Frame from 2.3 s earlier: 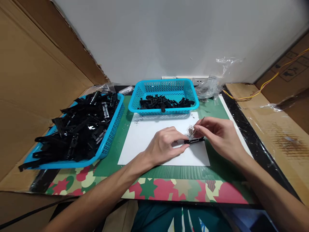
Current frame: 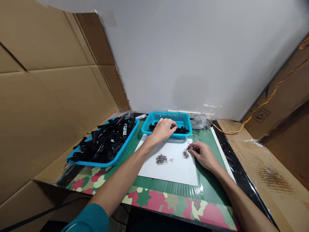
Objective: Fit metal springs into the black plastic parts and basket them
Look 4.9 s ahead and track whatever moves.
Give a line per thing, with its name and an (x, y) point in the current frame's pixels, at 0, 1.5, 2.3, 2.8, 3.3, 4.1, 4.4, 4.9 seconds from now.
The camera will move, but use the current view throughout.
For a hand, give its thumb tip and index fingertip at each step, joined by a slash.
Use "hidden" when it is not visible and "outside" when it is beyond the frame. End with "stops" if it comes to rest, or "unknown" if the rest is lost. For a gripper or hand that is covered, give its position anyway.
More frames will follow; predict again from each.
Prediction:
black plastic part: hidden hidden (175, 140) (175, 143) (180, 144) (181, 144) (181, 152) (180, 150)
left hand: (176, 127)/(177, 129) (119, 115)/(121, 114) (178, 146)/(170, 145) (180, 148)/(172, 150) (180, 150)/(178, 149) (180, 148)/(183, 148) (183, 153)/(186, 154) (181, 150)/(184, 152)
right hand: (190, 149)/(188, 150) (189, 152)/(189, 156) (189, 153)/(189, 156) (192, 154)/(193, 156) (191, 154)/(193, 155) (187, 150)/(192, 145) (184, 152)/(190, 148) (185, 150)/(184, 152)

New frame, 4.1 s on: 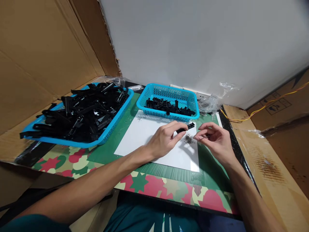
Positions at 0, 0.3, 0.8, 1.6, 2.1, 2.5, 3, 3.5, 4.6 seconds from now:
black plastic part: (186, 128) (185, 137) (184, 135) (192, 146) (193, 146) (191, 145) (189, 145) (189, 146) (191, 147)
thin metal pick tool: (206, 134) (203, 137) (205, 136) (206, 136) (203, 138) (202, 138) (205, 141) (210, 130) (205, 133)
left hand: (185, 133)/(187, 133) (189, 139)/(190, 139) (187, 136)/(188, 138) (191, 151)/(196, 146) (191, 151)/(195, 145) (191, 149)/(194, 144) (190, 149)/(194, 145) (189, 152)/(192, 147) (189, 153)/(193, 149)
right hand: (195, 136)/(199, 130) (191, 138)/(196, 134) (191, 136)/(189, 137) (198, 142)/(205, 146) (199, 145)/(203, 148) (197, 144)/(203, 148) (196, 145)/(199, 150) (204, 130)/(204, 133) (197, 133)/(201, 139)

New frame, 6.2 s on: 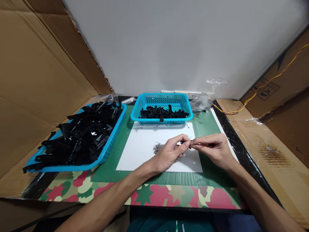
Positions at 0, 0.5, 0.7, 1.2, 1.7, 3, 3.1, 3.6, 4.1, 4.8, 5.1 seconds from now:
black plastic part: (189, 144) (180, 129) (173, 123) (163, 121) (165, 122) (178, 132) (178, 129) (178, 125) (181, 128) (183, 131) (193, 140)
left hand: (191, 143)/(189, 148) (180, 132)/(181, 135) (172, 126)/(173, 129) (167, 124)/(170, 125) (168, 125)/(172, 128) (181, 136)/(179, 141) (179, 134)/(179, 139) (179, 135)/(176, 121) (182, 139)/(180, 126) (181, 137)/(184, 132) (187, 144)/(189, 139)
right hand: (193, 146)/(190, 145) (195, 140)/(195, 143) (194, 140)/(195, 145) (174, 148)/(171, 148) (175, 147)/(174, 149) (180, 140)/(180, 137) (180, 137)/(181, 137) (188, 135)/(186, 136) (185, 141)/(182, 142) (184, 141)/(181, 138) (195, 144)/(189, 146)

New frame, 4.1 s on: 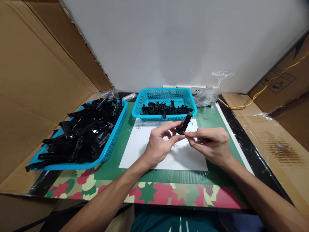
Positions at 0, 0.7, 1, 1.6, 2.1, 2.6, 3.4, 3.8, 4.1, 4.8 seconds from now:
black plastic part: (185, 124) (187, 128) (198, 137) (195, 149) (193, 149) (191, 149) hidden hidden hidden hidden
left hand: (186, 136)/(184, 122) (185, 134)/(187, 128) (191, 141)/(193, 136) (193, 153)/(193, 147) (193, 153)/(194, 149) (192, 151)/(192, 150) (181, 111)/(179, 110) (112, 104)/(114, 104) (110, 118)/(107, 118) (106, 110)/(105, 112)
right hand: (189, 138)/(186, 139) (188, 138)/(184, 136) (200, 142)/(194, 144) (204, 143)/(195, 141) (194, 141)/(196, 144) (192, 145)/(192, 148) (215, 132)/(214, 133) (220, 133)/(216, 130) (218, 134)/(213, 130) (195, 134)/(196, 137)

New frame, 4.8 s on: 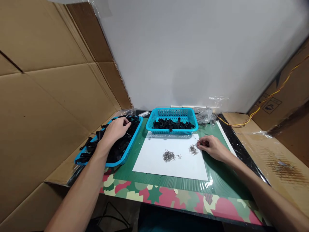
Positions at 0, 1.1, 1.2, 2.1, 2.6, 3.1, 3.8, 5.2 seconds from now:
black plastic part: hidden (191, 139) (194, 141) (191, 147) (190, 147) (198, 154) stops
thin metal pick tool: hidden hidden (206, 132) (210, 141) (206, 145) (209, 153) (210, 151) (210, 147)
left hand: (129, 123)/(128, 124) (189, 132)/(188, 132) (191, 135)/(191, 135) (195, 146)/(197, 149) (195, 147)/(197, 148) (195, 160)/(201, 152) (197, 164)/(201, 160) (196, 164)/(201, 160)
right hand: (198, 145)/(199, 148) (203, 136)/(201, 134) (203, 135)/(201, 134) (196, 145)/(196, 146) (196, 146)/(197, 147) (205, 157)/(205, 158) (206, 159)/(207, 160) (203, 149)/(207, 154)

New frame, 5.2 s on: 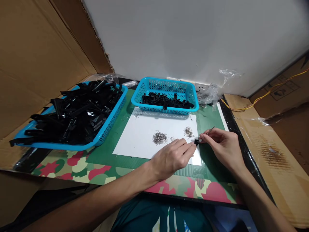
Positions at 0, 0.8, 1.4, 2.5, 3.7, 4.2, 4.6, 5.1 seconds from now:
black plastic part: (196, 142) (193, 149) (168, 150) (172, 138) (165, 132) (166, 139) (169, 140) (172, 141)
thin metal pick tool: (209, 133) (210, 130) hidden (179, 155) (188, 158) (183, 165) (183, 164) (186, 159)
left hand: (190, 151)/(197, 147) (189, 158)/(196, 150) (164, 156)/(166, 155) (167, 142)/(169, 146) (161, 149)/(170, 141) (162, 152)/(161, 136) (164, 152)/(170, 136) (166, 152)/(172, 136)
right hand: (200, 135)/(203, 140) (202, 131)/(202, 136) (174, 138)/(171, 140) (173, 146)/(166, 146) (177, 144)/(174, 147) (174, 151)/(167, 155) (171, 152)/(169, 158) (171, 152)/(169, 159)

